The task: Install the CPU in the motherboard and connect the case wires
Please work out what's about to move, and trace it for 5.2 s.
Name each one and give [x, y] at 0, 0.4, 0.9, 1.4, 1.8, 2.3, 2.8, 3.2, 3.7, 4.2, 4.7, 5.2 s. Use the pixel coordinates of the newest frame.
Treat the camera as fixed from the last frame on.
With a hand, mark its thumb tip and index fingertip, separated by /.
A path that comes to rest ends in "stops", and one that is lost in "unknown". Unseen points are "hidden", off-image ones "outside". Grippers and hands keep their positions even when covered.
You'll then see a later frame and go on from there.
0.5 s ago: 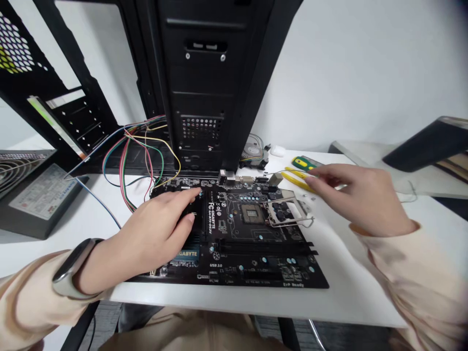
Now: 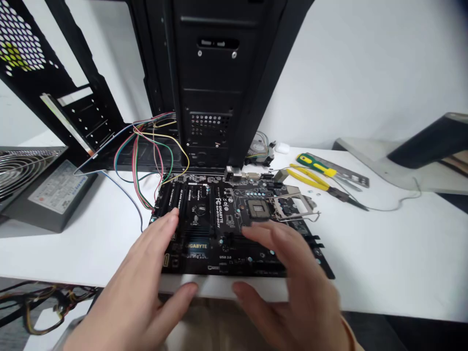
left hand: [181, 269]/[175, 213] [179, 262]/[177, 220] [173, 259]/[177, 224] [175, 259]/[179, 229] [109, 219]/[121, 217] [149, 165]/[145, 165] [148, 171]/[142, 186] [154, 170]/[152, 180] [162, 169]/[157, 172] [157, 180]/[162, 174] [158, 187]/[164, 177] [156, 188]/[165, 180]
right hand: [244, 271]/[260, 222] [198, 262]/[206, 221] [206, 256]/[203, 229] [207, 258]/[201, 231] [215, 264]/[208, 238] [235, 191]/[230, 178] [181, 175]/[171, 172] [164, 170]/[154, 171] [166, 173]/[160, 173] [168, 175]/[163, 178] stops

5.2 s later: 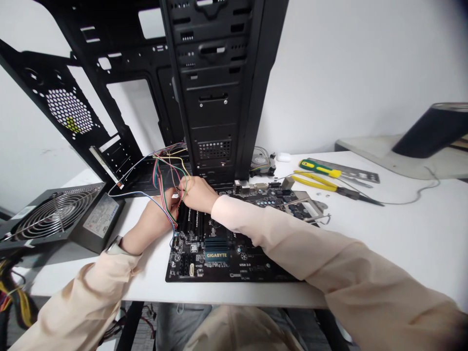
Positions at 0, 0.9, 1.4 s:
left hand: [176, 208]/[183, 200] [174, 188]/[174, 206] [151, 176]/[169, 190]

